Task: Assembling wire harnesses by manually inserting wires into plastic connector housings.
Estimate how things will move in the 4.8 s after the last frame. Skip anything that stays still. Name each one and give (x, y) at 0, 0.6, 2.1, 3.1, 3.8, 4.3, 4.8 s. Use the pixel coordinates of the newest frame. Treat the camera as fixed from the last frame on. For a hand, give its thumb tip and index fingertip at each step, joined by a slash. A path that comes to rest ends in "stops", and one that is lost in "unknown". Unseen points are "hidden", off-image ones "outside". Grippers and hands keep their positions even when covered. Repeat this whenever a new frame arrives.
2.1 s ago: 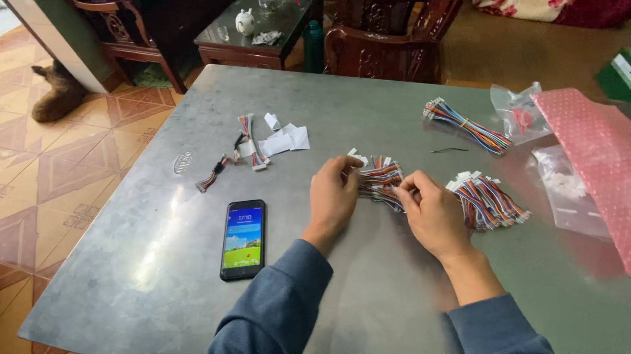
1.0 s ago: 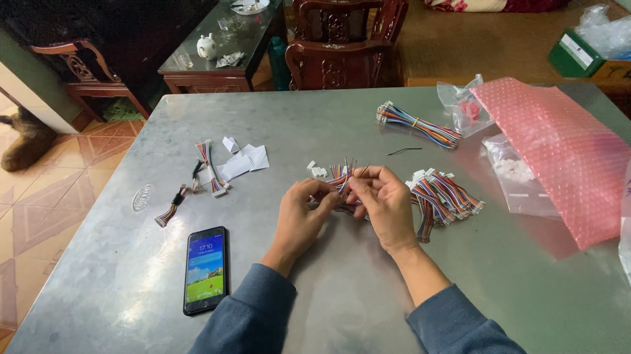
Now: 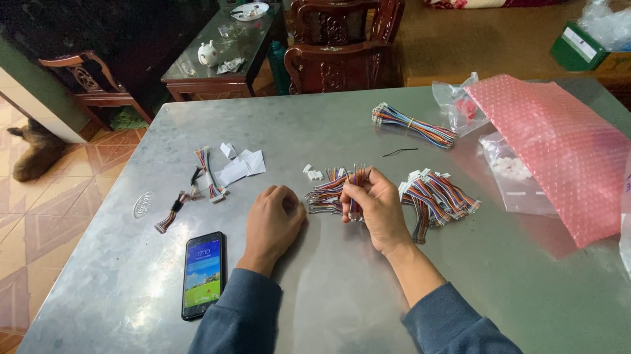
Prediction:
multicolored wire harness: (356, 189) (338, 188) (338, 191) (351, 191) stops
left hand: (299, 208)/(294, 206) (323, 187)/(323, 184) (323, 189)/(327, 178) (330, 197)/(335, 181) (326, 199)/(333, 183) (329, 193)/(333, 189) (331, 200)/(335, 184)
right hand: (343, 183)/(348, 183) (328, 193)/(336, 195) (329, 196)/(336, 195) (336, 195)/(342, 194) (334, 199)/(338, 197) (331, 197)/(338, 193) (337, 200)/(344, 198)

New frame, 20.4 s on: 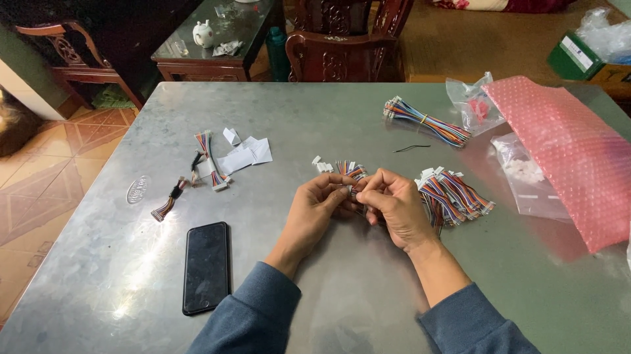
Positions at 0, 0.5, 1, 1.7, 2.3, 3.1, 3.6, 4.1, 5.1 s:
multicolored wire harness: (360, 189) (361, 188) (361, 188) (360, 189) (386, 189) hidden hidden hidden hidden
multicolored wire harness: hidden hidden hidden hidden (366, 210) (372, 211) (372, 208) (359, 181) (372, 183)
left hand: (347, 189)/(356, 180) (346, 189)/(354, 180) (346, 190)/(355, 181) (346, 190)/(355, 181) (334, 181)/(337, 165) (339, 199)/(333, 182) (318, 180)/(316, 179) (358, 203)/(352, 202) (345, 203)/(341, 197)
right hand: (356, 197)/(364, 197) (356, 196)/(364, 195) (357, 196)/(364, 196) (356, 197)/(363, 197) (363, 186)/(368, 189) (384, 224)/(391, 215) (369, 197)/(368, 184) (363, 176)/(363, 172) (366, 173)/(369, 172)

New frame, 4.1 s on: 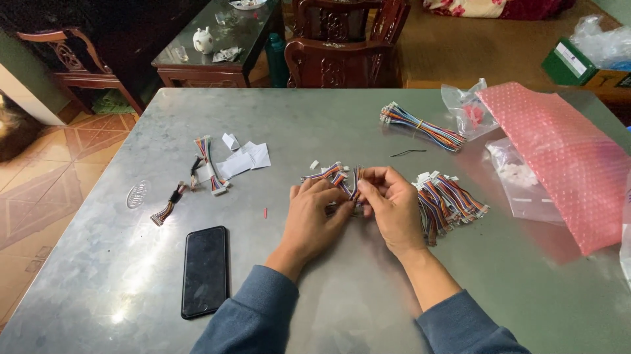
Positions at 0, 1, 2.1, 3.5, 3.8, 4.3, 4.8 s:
multicolored wire harness: (355, 186) (368, 188) (362, 188) (359, 188) (358, 191) (359, 190) (365, 190)
left hand: (354, 207)/(348, 206) (341, 208)/(337, 202) (346, 195)/(346, 186) (340, 188)/(345, 175) (342, 194)/(348, 182) (344, 188)/(346, 182) (345, 194)/(350, 177)
right hand: (359, 181)/(359, 177) (362, 179)/(365, 177) (349, 194)/(355, 193) (347, 193)/(351, 192) (344, 196)/(349, 195) (350, 192)/(352, 192) (355, 193)/(361, 191)

